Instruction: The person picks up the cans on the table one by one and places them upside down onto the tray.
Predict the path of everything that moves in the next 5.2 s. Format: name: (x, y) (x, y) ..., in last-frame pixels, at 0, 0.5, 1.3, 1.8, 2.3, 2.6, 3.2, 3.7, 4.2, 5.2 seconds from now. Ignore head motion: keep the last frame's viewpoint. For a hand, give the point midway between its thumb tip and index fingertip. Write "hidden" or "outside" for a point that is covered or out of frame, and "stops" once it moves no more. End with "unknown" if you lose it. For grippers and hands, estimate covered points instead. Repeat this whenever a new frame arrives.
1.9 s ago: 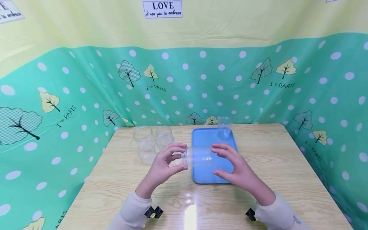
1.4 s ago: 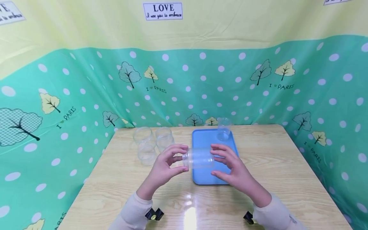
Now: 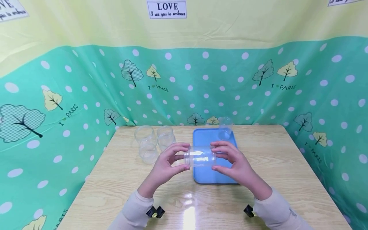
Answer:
small clear plastic jar: (201, 157) (202, 154) (209, 138) (209, 130) (203, 124) (199, 126) (200, 127) (202, 128) stops
left hand: (186, 160) (185, 159) (187, 161) (190, 167) (193, 174) (194, 176) (195, 178) (195, 180) stops
right hand: (211, 161) (213, 158) (215, 137) (211, 128) (202, 122) (199, 123) stops

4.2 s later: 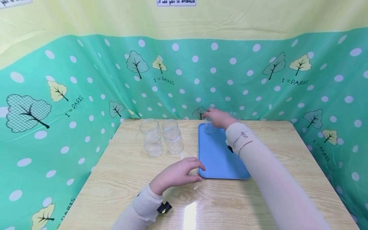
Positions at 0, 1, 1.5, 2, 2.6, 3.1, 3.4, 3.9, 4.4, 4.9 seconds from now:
right hand: (207, 120) (205, 120) (205, 120) (205, 121) (204, 119) (206, 115) (207, 114) (213, 118) (215, 125) (218, 132)

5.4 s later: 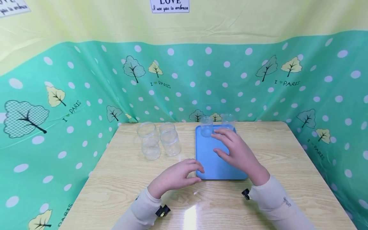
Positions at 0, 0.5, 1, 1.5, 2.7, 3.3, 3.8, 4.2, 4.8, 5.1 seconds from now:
left hand: (200, 179) (201, 179) (201, 180) (202, 180) (201, 179) (196, 173) (188, 163) (188, 153) (185, 141) (181, 138)
right hand: (211, 144) (213, 152) (212, 160) (210, 161) (214, 162) (215, 162) (214, 163) (213, 166) unknown

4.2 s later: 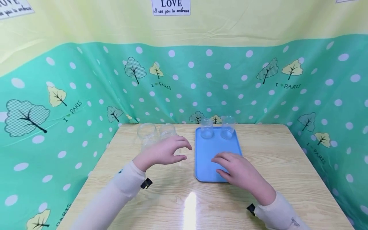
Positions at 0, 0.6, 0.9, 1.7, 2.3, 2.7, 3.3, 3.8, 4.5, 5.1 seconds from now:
left hand: (187, 155) (185, 142) (181, 140) (175, 139) (173, 141) (172, 142) (172, 143) (171, 143) (170, 141) (168, 141)

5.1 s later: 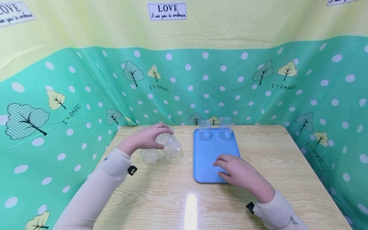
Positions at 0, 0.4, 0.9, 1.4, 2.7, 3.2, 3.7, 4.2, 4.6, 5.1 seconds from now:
large clear plastic jar: (170, 145) (169, 144) (173, 141) (178, 144) (182, 152) (185, 154) (189, 154) (192, 154) (195, 154) (196, 155)
left hand: (166, 142) (166, 142) (168, 141) (173, 143) (174, 154) (175, 157) (176, 155) (177, 156) (179, 156) (180, 157)
right hand: (215, 172) (215, 171) (215, 171) (215, 171) (215, 171) (215, 168) (214, 163) (214, 158) (217, 156) (217, 156)

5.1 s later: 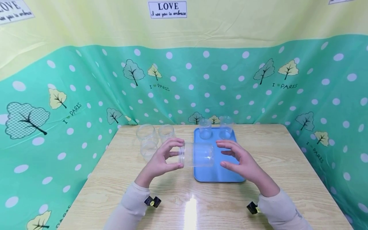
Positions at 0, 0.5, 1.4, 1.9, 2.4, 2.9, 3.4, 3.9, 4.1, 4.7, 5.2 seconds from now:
large clear plastic jar: (197, 155) (200, 156) (202, 158) (201, 158) (202, 157) (202, 156) (203, 155) (204, 153) (207, 152) (213, 147) (217, 141)
right hand: (218, 155) (217, 156) (213, 160) (213, 160) (214, 159) (215, 158) (216, 157) (218, 154) (220, 152) (225, 146) (228, 141)

